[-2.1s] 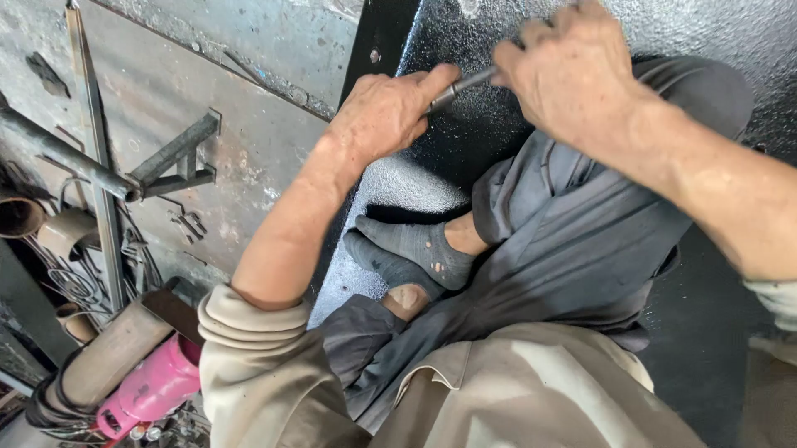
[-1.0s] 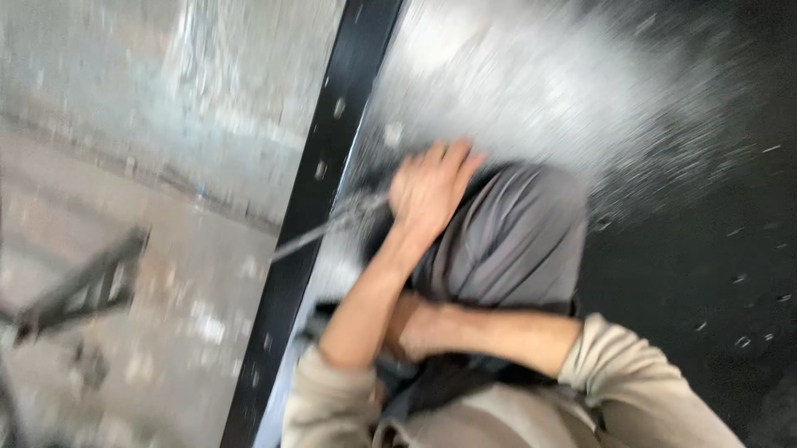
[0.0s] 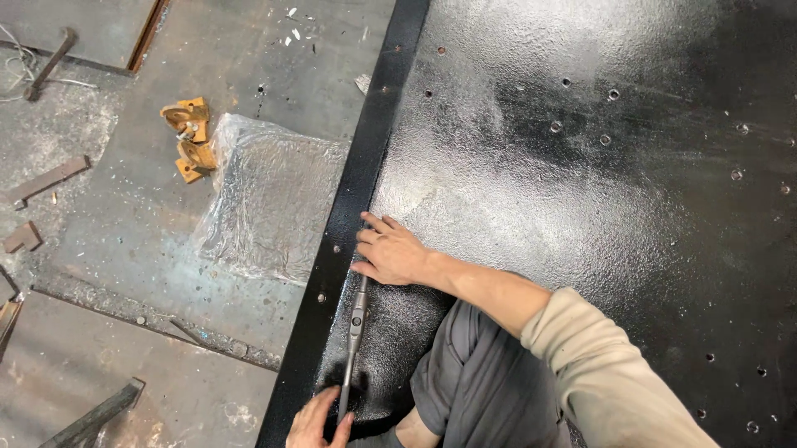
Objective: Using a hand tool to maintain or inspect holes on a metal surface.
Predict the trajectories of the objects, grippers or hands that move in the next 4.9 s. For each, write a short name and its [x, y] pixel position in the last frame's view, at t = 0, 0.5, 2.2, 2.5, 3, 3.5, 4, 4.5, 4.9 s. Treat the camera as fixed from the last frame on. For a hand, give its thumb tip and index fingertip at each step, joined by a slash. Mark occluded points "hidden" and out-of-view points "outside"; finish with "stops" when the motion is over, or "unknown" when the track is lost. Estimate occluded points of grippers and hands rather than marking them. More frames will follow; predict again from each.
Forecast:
left hand: [349, 415]/[332, 385] [360, 382]/[369, 372] [462, 272]/[448, 279] [453, 351]/[452, 323] [290, 361]/[294, 359] [427, 253]/[406, 245] [419, 397]/[413, 383] [297, 281]/[290, 271] [343, 228]/[338, 214]

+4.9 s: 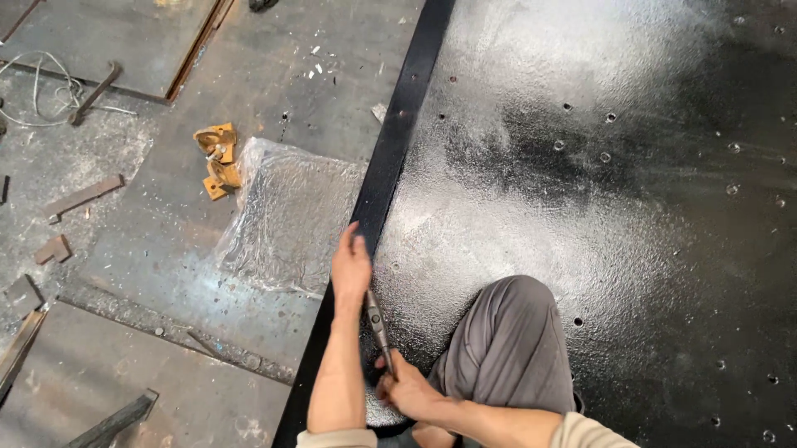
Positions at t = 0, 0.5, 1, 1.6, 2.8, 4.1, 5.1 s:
left hand: [359, 236]/[355, 224] [365, 250]/[363, 250] [444, 257]/[433, 253] [453, 283]/[447, 281] [368, 340]/[359, 345] [368, 311]/[357, 295] [389, 332]/[370, 299]
right hand: [385, 375]/[380, 363] [355, 414]/[365, 376] unknown

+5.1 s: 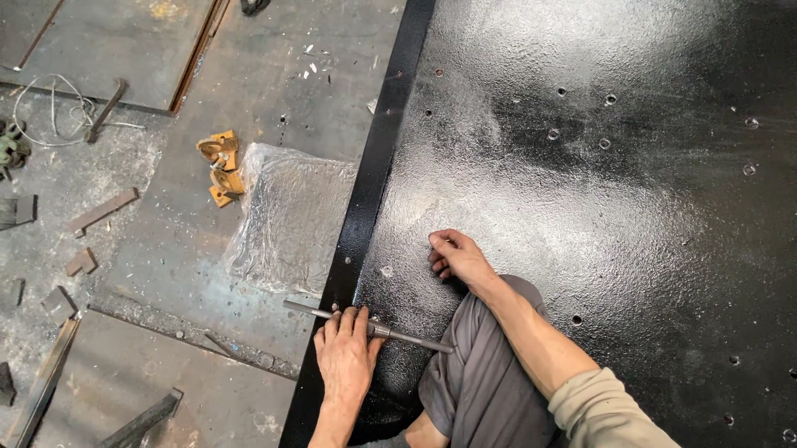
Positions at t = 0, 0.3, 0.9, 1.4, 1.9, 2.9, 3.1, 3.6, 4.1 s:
steel tap wrench with tap: [365, 327] [365, 325] [367, 326] [366, 327] [368, 321] [351, 321] [351, 315] [353, 345] [277, 365]
left hand: [381, 340]/[361, 307] [390, 341]/[362, 310] [387, 341]/[359, 311] [372, 306]/[342, 301] [372, 330]/[336, 303] [343, 330]/[330, 336] [360, 326]/[340, 307] [341, 332]/[360, 324] [297, 341]/[299, 357]
right hand: [434, 237]/[431, 239] [432, 237]/[429, 239] [432, 238]/[428, 240] [432, 238]/[428, 240] [430, 239]/[427, 240] [429, 242]/[427, 245] [421, 254]/[421, 249] [421, 257]/[421, 250] [550, 318]/[562, 283]

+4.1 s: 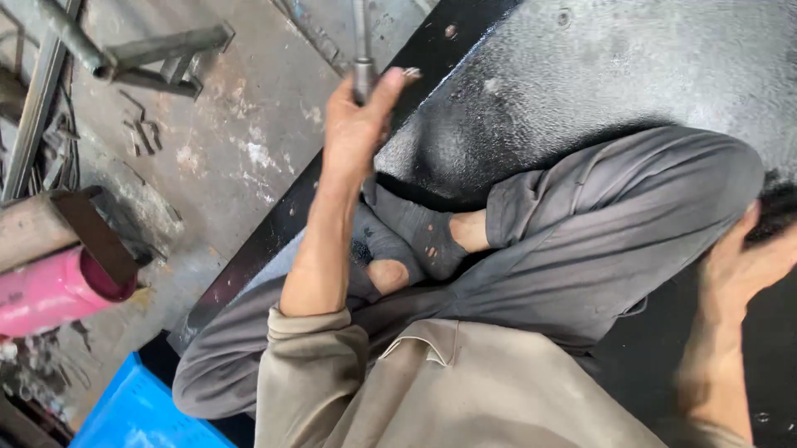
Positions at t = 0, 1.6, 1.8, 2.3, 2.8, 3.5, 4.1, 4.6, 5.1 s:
steel tap wrench with tap: [364, 87] [600, 82] [668, 127] [600, 360] [334, 355] [406, 331] [386, 298] [413, 339] [403, 350]
left hand: [403, 72]/[394, 93] [629, 91]/[622, 81] [692, 140]/[677, 115] [605, 378]/[603, 341] [346, 359]/[340, 351] [415, 334]/[407, 327] [395, 292]/[393, 284] [430, 343]/[415, 321] [352, 381]/[331, 376]
right hand: [716, 243]/[779, 216] [660, 259]/[699, 239] [622, 260]/[656, 231] [566, 325]/[582, 297] [588, 383]/[596, 359] [583, 382]/[583, 363] [742, 381]/[757, 367] [688, 390]/[702, 378] [394, 364]/[386, 342]

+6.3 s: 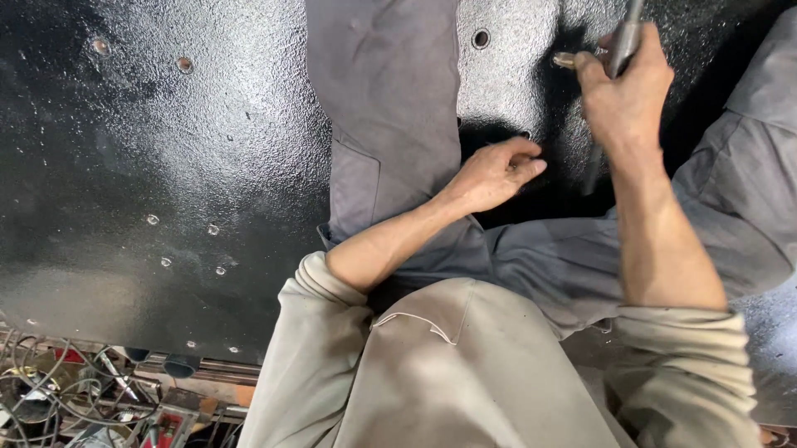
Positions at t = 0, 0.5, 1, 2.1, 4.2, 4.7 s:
steel tap wrench with tap: [621, 52] [577, 72] [587, 50] [598, 42] [584, 82] [562, 71]
left hand: [542, 166]/[537, 152] [541, 189]/[528, 189] [575, 177]/[574, 179] [565, 168]/[567, 169] outside/[482, 10] unknown
right hand: [585, 58]/[608, 53] [572, 77]/[578, 63] [547, 60]/[560, 56] [592, 54]/outside [585, 100]/[611, 96] [554, 87]/[532, 120]

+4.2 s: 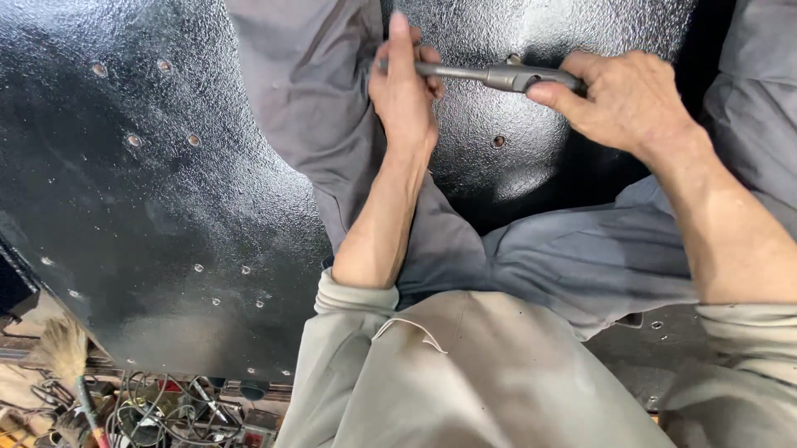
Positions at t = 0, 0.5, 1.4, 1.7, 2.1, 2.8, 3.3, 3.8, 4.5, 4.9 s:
steel tap wrench with tap: [532, 81] [508, 75] [535, 43] [541, 57] [529, 66] [518, 45] [533, 57] [530, 50] [547, 56] [526, 62]
right hand: [535, 98]/[571, 86] [500, 93]/[494, 125] [591, 85]/[639, 33] [618, 65]/[640, 29] [576, 99]/[587, 99] [568, 108]/[580, 84] [598, 54]/[616, 41] [545, 122]/[556, 127] [601, 44]/outside [557, 97]/[568, 108]

